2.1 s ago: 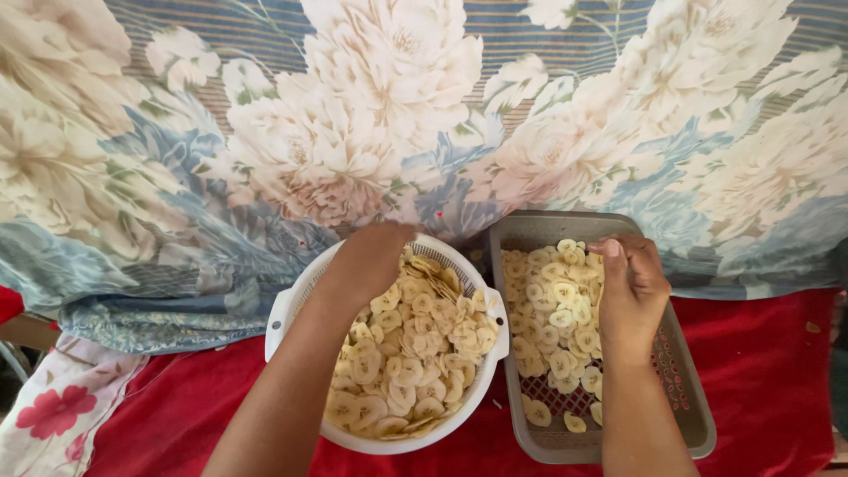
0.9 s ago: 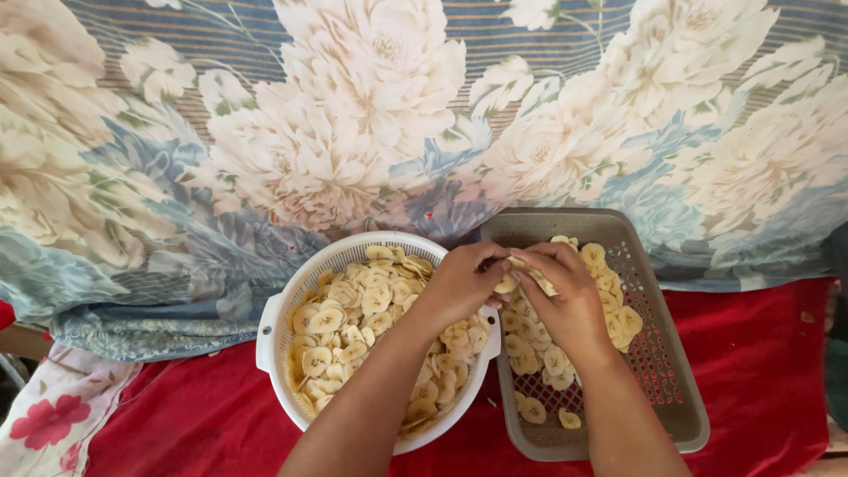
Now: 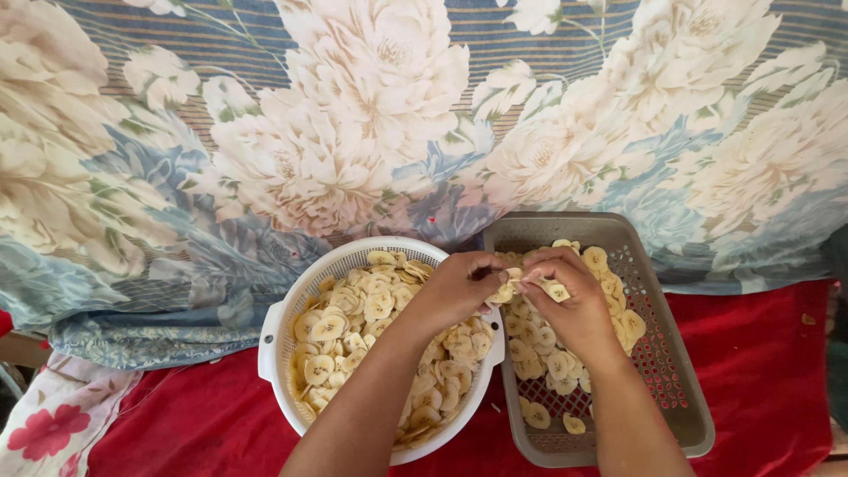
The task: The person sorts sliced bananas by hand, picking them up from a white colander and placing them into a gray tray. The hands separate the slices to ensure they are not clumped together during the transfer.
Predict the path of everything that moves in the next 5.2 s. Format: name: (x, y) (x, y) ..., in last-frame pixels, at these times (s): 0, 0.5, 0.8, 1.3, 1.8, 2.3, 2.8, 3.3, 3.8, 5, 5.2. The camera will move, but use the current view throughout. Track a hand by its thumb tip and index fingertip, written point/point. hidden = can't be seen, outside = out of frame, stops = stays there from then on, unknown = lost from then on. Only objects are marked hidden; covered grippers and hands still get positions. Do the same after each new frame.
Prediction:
clump of banana slices: (507, 285) (506, 273) (510, 273) (517, 278) (514, 267) (522, 252) (526, 253) (526, 257) (528, 253) hidden hidden
left hand: (506, 275)/(511, 273) (503, 274)/(510, 260) (506, 277)/(510, 262) (506, 283)/(513, 256) (508, 271)/(507, 242) (515, 267)/(516, 254) (527, 277)/(520, 254) (523, 279)/(519, 258) (524, 278)/(524, 255) (485, 245)/(482, 239) (399, 257)/(415, 246)
right hand: (520, 287)/(530, 278) (580, 250)/(582, 241) (549, 258)/(548, 244) (574, 250)/(582, 238) (529, 276)/(526, 266) (528, 273)/(528, 256) (540, 266)/(536, 253) (538, 270)/(534, 260) (539, 266)/(537, 257) (564, 254)/(560, 245) (595, 245)/(588, 242)

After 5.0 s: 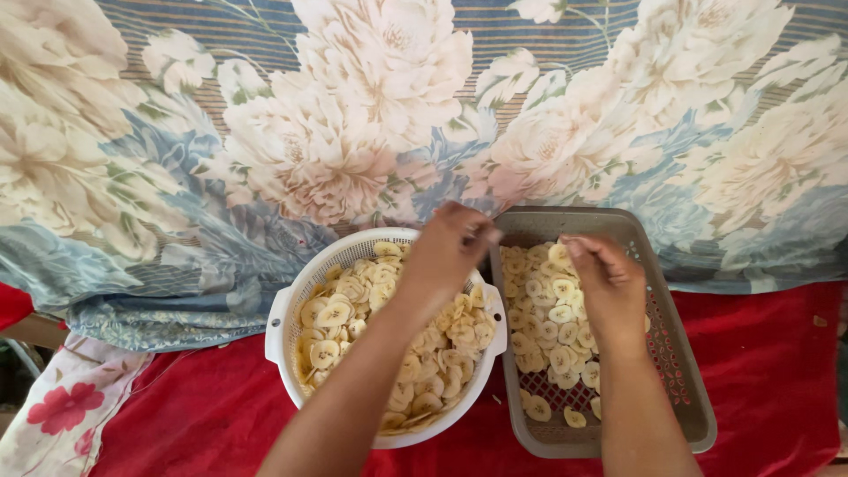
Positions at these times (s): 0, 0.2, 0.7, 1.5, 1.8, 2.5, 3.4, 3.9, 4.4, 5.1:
clump of banana slices: hidden hidden (434, 241) (512, 247) (512, 251) (515, 250) (520, 256) (519, 256) (518, 252) (510, 248)
left hand: (493, 239)/(490, 234) (409, 251)/(425, 240) (429, 244)/(430, 231) (505, 255)/(513, 240) (511, 260)/(516, 244) (519, 264)/(519, 242) (524, 274)/(526, 249) (519, 272)/(521, 246) (516, 267)/(519, 244) (508, 255)/(512, 240)
right hand: (572, 250)/(568, 241) (603, 241)/(596, 238) (573, 252)/(572, 245) (524, 269)/(530, 246) (525, 270)/(532, 251) (531, 266)/(537, 247) (536, 262)/(540, 240) (568, 257)/(562, 237) (532, 262)/(535, 241) (519, 274)/(523, 247)

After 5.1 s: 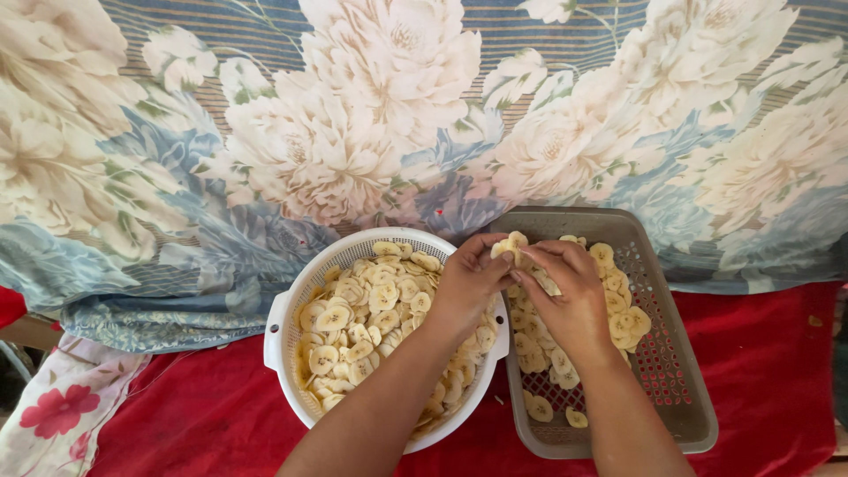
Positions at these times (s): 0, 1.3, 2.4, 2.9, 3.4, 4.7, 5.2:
clump of banana slices: (511, 249) (512, 261) (524, 255) (527, 258) (522, 267) (532, 268) hidden
left hand: (509, 256)/(512, 241) (504, 261)/(512, 248) (520, 288)/(523, 234) (524, 283)/(521, 239) (513, 264)/(521, 258) (522, 278)/(528, 247) (411, 260)/(439, 243)
right hand: (521, 275)/(525, 248) (577, 248)/(579, 235) (526, 282)/(529, 249) (539, 264)/(538, 250) (587, 249)/(588, 240) (556, 266)/(558, 246) (597, 251)/(592, 247)

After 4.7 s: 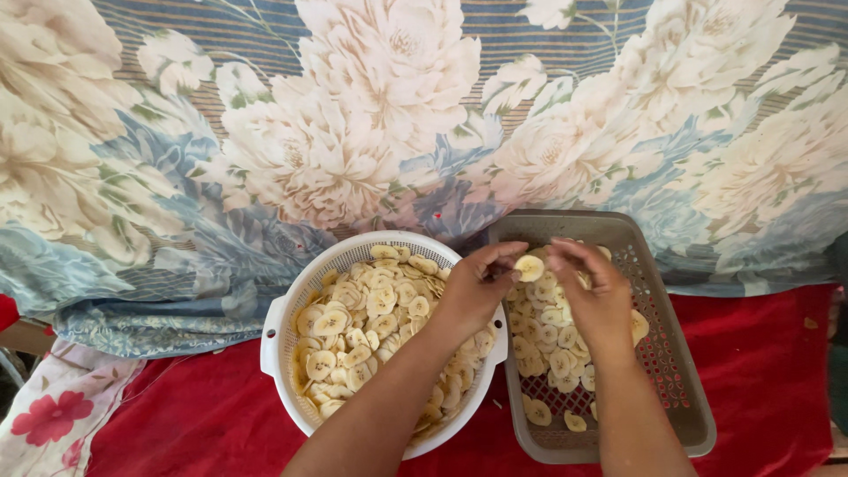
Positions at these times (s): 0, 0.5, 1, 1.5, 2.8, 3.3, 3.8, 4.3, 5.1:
clump of banana slices: hidden hidden hidden (352, 302) (506, 246) (510, 244) (517, 252) (503, 245) (502, 250)
left hand: (519, 277)/(525, 246) (408, 260)/(435, 243) (345, 283)/(359, 268) (350, 330)/(358, 268) (500, 251)/(502, 225) (511, 274)/(507, 219) (513, 263)/(511, 232) (495, 262)/(500, 223) (507, 266)/(500, 232)
right hand: (552, 265)/(555, 245) (594, 250)/(589, 246) (586, 251)/(581, 249) (579, 253)/(574, 249) (521, 286)/(514, 267) (526, 281)/(526, 261) (544, 264)/(544, 248) (584, 253)/(582, 239) (540, 269)/(532, 250)

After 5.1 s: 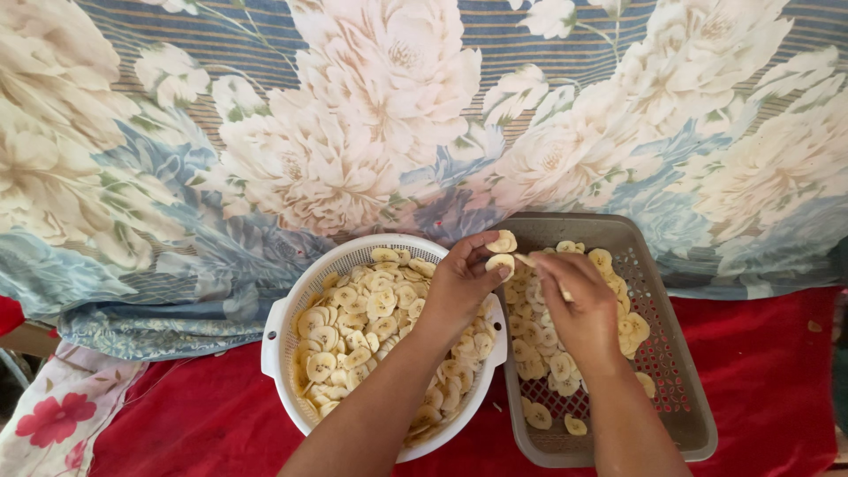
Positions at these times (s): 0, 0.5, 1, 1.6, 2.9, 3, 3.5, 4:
clump of banana slices: (501, 254) (511, 259) (515, 265) (507, 250) (517, 263) (516, 262) (523, 260) (530, 272)
left hand: (506, 271)/(500, 236) (516, 288)/(511, 243) (510, 265)/(509, 248) (502, 270)/(497, 237) (504, 267)/(512, 252) (501, 266)/(511, 255) (512, 277)/(522, 259) (519, 278)/(520, 266)
right hand: (539, 275)/(531, 255) (519, 283)/(519, 266) (529, 282)/(528, 269) (558, 265)/(564, 258) (598, 255)/(602, 236) (590, 252)/(586, 235) (529, 276)/(526, 262) (571, 259)/(570, 239)

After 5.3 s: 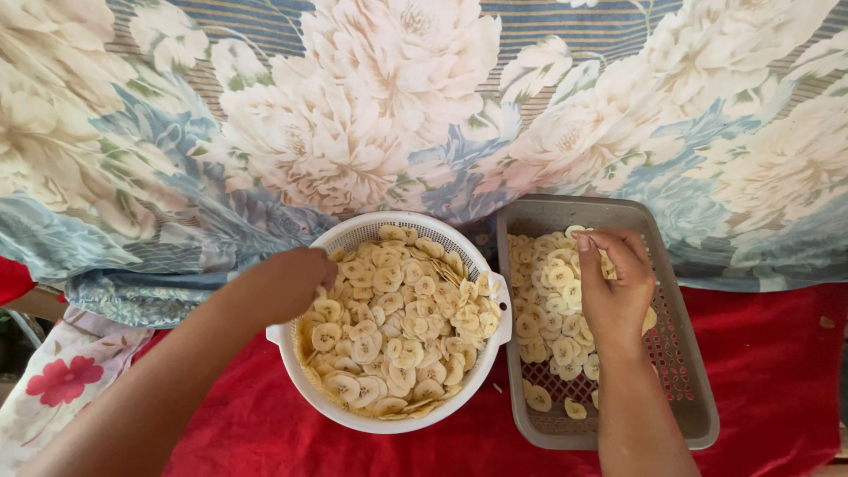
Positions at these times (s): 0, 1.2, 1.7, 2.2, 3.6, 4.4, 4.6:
clump of banana slices: (322, 293) (514, 244) (526, 259) (526, 259) hidden hidden hidden
clump of banana slices: hidden hidden hidden hidden hidden (453, 237) (520, 238)
left hand: (318, 294)/(332, 288) (506, 254)/(513, 237) (520, 263)/(523, 252) (517, 256)/(527, 245) (355, 372)/(352, 338) (441, 232)/(444, 225) (513, 236)/(527, 233)
right hand: (583, 239)/(583, 231) (569, 251)/(568, 231) (547, 258)/(545, 244) (593, 246)/(594, 232) (625, 239)/(621, 240) (530, 265)/(530, 252) (532, 259)/(536, 235)

